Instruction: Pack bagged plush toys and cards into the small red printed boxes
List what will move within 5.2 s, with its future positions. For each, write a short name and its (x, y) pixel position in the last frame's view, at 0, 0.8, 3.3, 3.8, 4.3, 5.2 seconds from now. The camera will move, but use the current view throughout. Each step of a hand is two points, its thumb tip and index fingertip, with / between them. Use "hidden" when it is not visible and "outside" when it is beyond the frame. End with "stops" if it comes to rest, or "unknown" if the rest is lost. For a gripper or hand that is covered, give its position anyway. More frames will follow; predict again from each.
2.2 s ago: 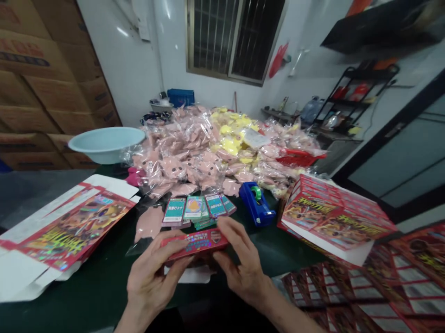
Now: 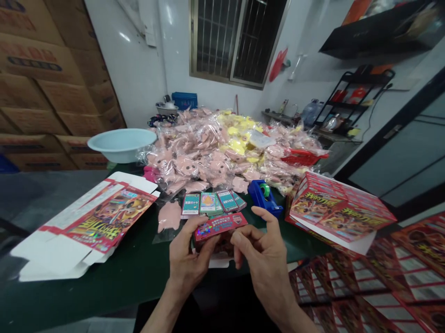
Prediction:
small red printed box: (219, 233) (223, 236) hidden (217, 282) (216, 260) (176, 264)
bagged yellow plush toy: hidden hidden (250, 140) (236, 189) (224, 221) (176, 264)
left hand: (214, 234)/(208, 221) (215, 237)/(232, 223) unknown
right hand: (236, 230)/(252, 210) (227, 228)/(245, 220) (254, 144)/(255, 137) (244, 194)/(240, 202) (267, 207)/(242, 193) (242, 211)/(235, 203)

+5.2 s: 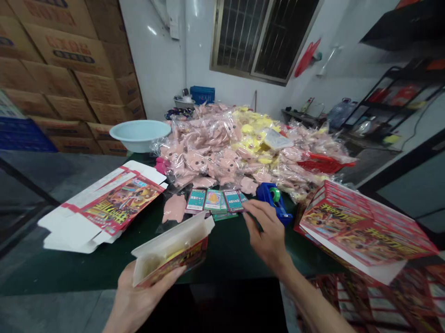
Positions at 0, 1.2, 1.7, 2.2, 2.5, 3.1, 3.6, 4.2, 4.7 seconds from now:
small red printed box: (174, 256) (178, 262) (180, 266) (182, 270) (182, 272) (181, 257) (208, 251) (201, 247) (203, 239)
bagged yellow plush toy: (174, 256) (178, 262) (177, 266) (176, 271) (175, 273) (177, 262) hidden hidden hidden
small bunch of printed cards: (233, 200) (235, 201) (226, 196) (214, 200) (214, 200) (232, 179) (223, 227) hidden hidden
right hand: (246, 215)/(239, 205) (239, 205)/(239, 211) (225, 199)/(224, 197) (209, 212)/(217, 207) (210, 206)/(219, 206) (241, 186)/(239, 179) (250, 230)/(238, 222) (213, 255)/(212, 231) (224, 234)/(231, 214)

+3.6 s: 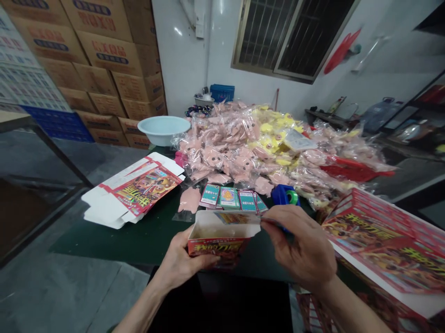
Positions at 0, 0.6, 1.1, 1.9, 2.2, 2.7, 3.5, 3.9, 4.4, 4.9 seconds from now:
small red printed box: (220, 242) (215, 237) (216, 230) (220, 233) (223, 236) (219, 236) (215, 234) (219, 227) stops
left hand: (217, 256)/(216, 236) (218, 252)/(210, 223) (203, 234)/(197, 213) (197, 220)/(199, 226) (206, 234)/(205, 225) (206, 225)/(208, 224) (215, 234)/(213, 222) (217, 233)/(213, 221) (216, 229)/(212, 218) (216, 229)/(212, 220)
right hand: (266, 226)/(256, 215) (226, 245)/(228, 222) (236, 228)/(246, 210) (245, 242)/(241, 227) (247, 241)/(244, 230) (246, 240)/(236, 228) (258, 238)/(268, 214) (307, 206)/(306, 209) (306, 215)/(304, 214) (290, 227)/(288, 233)

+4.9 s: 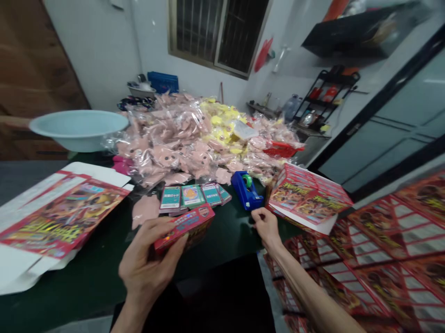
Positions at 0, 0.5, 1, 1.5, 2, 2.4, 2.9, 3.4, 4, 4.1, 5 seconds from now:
small red printed box: (185, 231) (186, 232) (184, 233) (187, 233) (188, 231) (259, 254) (292, 196) stops
small red printed box: (61, 217) (61, 217) (61, 217) (61, 217) (61, 217) (61, 217) (61, 217) (61, 217) (54, 226) (54, 226) (204, 220)
left hand: (181, 236)/(174, 229) (180, 235)/(172, 225) (182, 238)/(173, 225) (180, 239)/(194, 224) (179, 236)/(189, 222) (249, 251)/(266, 227) (286, 229)/(296, 218) (289, 239)/(302, 220) (72, 235)/(39, 219) (76, 236)/(38, 220) (194, 229)/(192, 223)
right hand: (250, 208)/(249, 214) (207, 236)/(223, 199) (194, 230)/(208, 204) (188, 230)/(206, 206) (197, 248)/(201, 224) (280, 253)/(271, 224) (355, 204)/(350, 195) (336, 207)/(354, 192) (91, 193)/(89, 183) (74, 202)/(78, 184) (227, 199)/(225, 196)

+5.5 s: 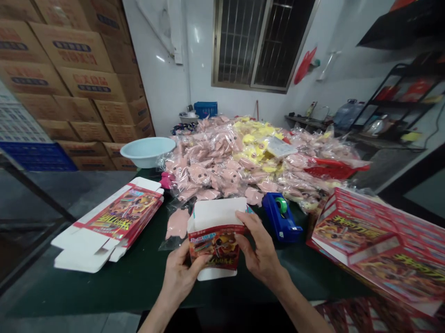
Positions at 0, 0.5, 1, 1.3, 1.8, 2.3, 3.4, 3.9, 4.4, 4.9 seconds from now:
small red printed box: (216, 243) (220, 246) (223, 247) (224, 246) (226, 256) (226, 253) (218, 245) (218, 243) stops
bagged yellow plush toy: hidden hidden hidden hidden hidden hidden hidden (265, 160) (269, 186) (282, 270)
left hand: (208, 255)/(204, 241) (199, 238)/(205, 228) (203, 231)/(204, 229) (198, 241)/(212, 237) (209, 247)/(214, 244) (205, 254)/(217, 248) (206, 245)/(211, 237) unknown
right hand: (238, 235)/(236, 215) (250, 239)/(242, 227) (251, 238)/(245, 224) (253, 252)/(247, 235) (253, 249)/(246, 243) (252, 254)/(244, 244) (277, 165)/(277, 165) (265, 163)/(268, 159) unknown

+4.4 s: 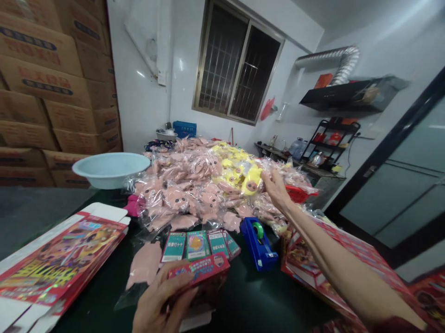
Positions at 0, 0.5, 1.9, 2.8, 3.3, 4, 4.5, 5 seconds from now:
small red printed box: (200, 281) (199, 289) (194, 308) (196, 315) (195, 322) (197, 324) (164, 316) (171, 326)
bagged yellow plush toy: (250, 211) (275, 323) (234, 332) (234, 332) (234, 332) (234, 332) (234, 332) hidden
left hand: (188, 287)/(193, 276) (191, 284)/(192, 274) (185, 319)/(186, 311) (185, 319)/(188, 314) (188, 316)/(185, 295) (188, 321)/(210, 296) outside/(132, 313) outside/(152, 294)

